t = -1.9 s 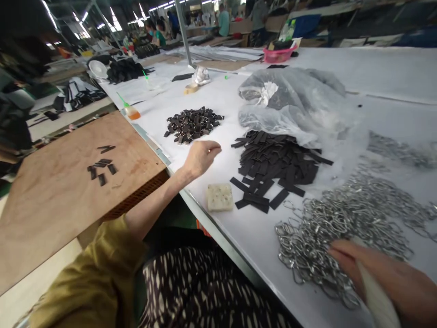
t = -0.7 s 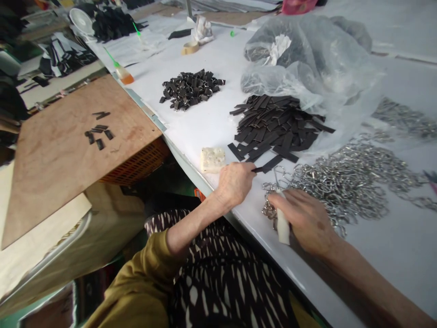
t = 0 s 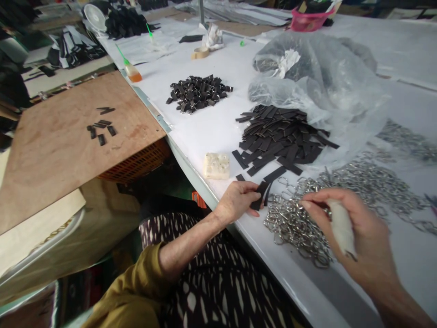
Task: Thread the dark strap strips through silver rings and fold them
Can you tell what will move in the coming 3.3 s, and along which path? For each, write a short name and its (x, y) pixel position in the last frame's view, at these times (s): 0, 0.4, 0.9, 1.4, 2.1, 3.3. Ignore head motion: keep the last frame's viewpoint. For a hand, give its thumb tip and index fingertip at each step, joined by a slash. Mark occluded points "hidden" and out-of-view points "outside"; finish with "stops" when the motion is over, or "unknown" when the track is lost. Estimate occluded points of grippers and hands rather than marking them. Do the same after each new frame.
white-handled awl: (341, 226) (302, 205) (300, 213) (295, 232) (281, 228) (285, 214)
dark strap strip: (259, 195) (261, 206) (264, 198) (252, 202) (248, 195) (253, 201)
silver ring: (299, 201) (268, 192) (265, 204) (254, 201) (249, 202) (257, 211)
left hand: (262, 196)/(268, 197) (263, 206)/(269, 206) (257, 209)/(268, 207) (255, 205)/(258, 195) (249, 206)/(248, 197) (257, 206)/(258, 208)
right hand: (306, 205)/(309, 199) (277, 191)/(280, 188) (273, 201)/(275, 202) (274, 212)/(267, 209) (261, 212)/(258, 208) (259, 205)/(266, 201)

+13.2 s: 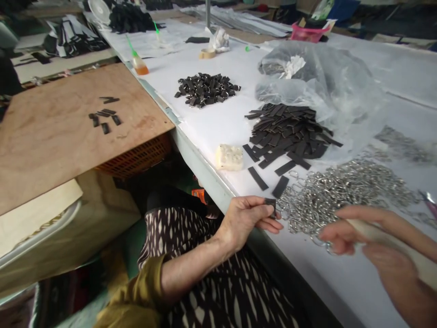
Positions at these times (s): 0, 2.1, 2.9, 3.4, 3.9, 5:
white-handled awl: hidden hidden (283, 196) (304, 186) (329, 175) (247, 143)
dark strap strip: (270, 207) (334, 186) (218, 191) (222, 196) (219, 186) (217, 177)
silver ring: (277, 214) hidden (224, 195) (229, 202) (225, 191) hidden
left hand: (278, 206)/(280, 215) (339, 190)/(338, 190) (221, 187)/(227, 194) (225, 196)/(229, 202) (223, 184)/(228, 190) (219, 175)/(223, 181)

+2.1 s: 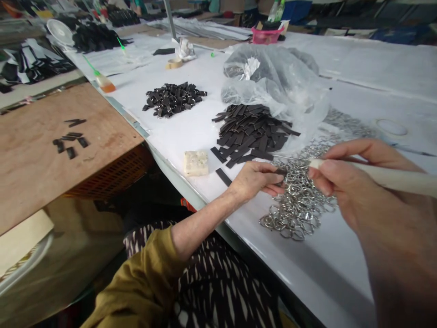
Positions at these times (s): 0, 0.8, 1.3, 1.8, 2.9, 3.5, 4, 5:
white-handled awl: hidden (227, 195) (240, 184) (254, 170) (197, 149) (221, 167) (218, 171) (223, 178)
dark strap strip: (281, 176) (176, 200) (182, 204) (177, 195) (179, 185) (179, 192) (181, 193) (183, 198)
left hand: (284, 179)/(284, 179) (178, 196)/(186, 202) (184, 203)/(189, 208) (178, 192)/(187, 197) (179, 183)/(185, 188) (179, 191)/(188, 194) (180, 192)/(189, 196) (183, 197)/(187, 205)

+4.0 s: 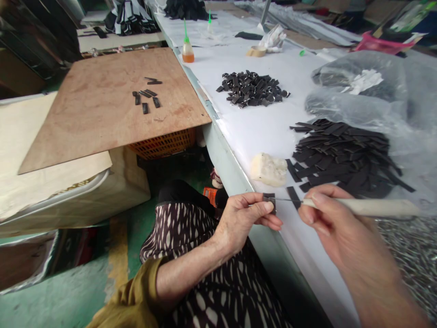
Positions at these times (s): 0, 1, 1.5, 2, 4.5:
white-handled awl: (356, 207) (383, 226) (401, 239) outside hidden
dark strap strip: (269, 202) (267, 208) (267, 212) (281, 150) hidden
dark strap strip: (294, 197) (294, 197) (294, 197) (294, 197) (324, 268)
left hand: (274, 203)/(276, 209) (270, 208)/(269, 217) (272, 213)/(270, 224) (288, 148)/(287, 148) (358, 282)/(327, 269)

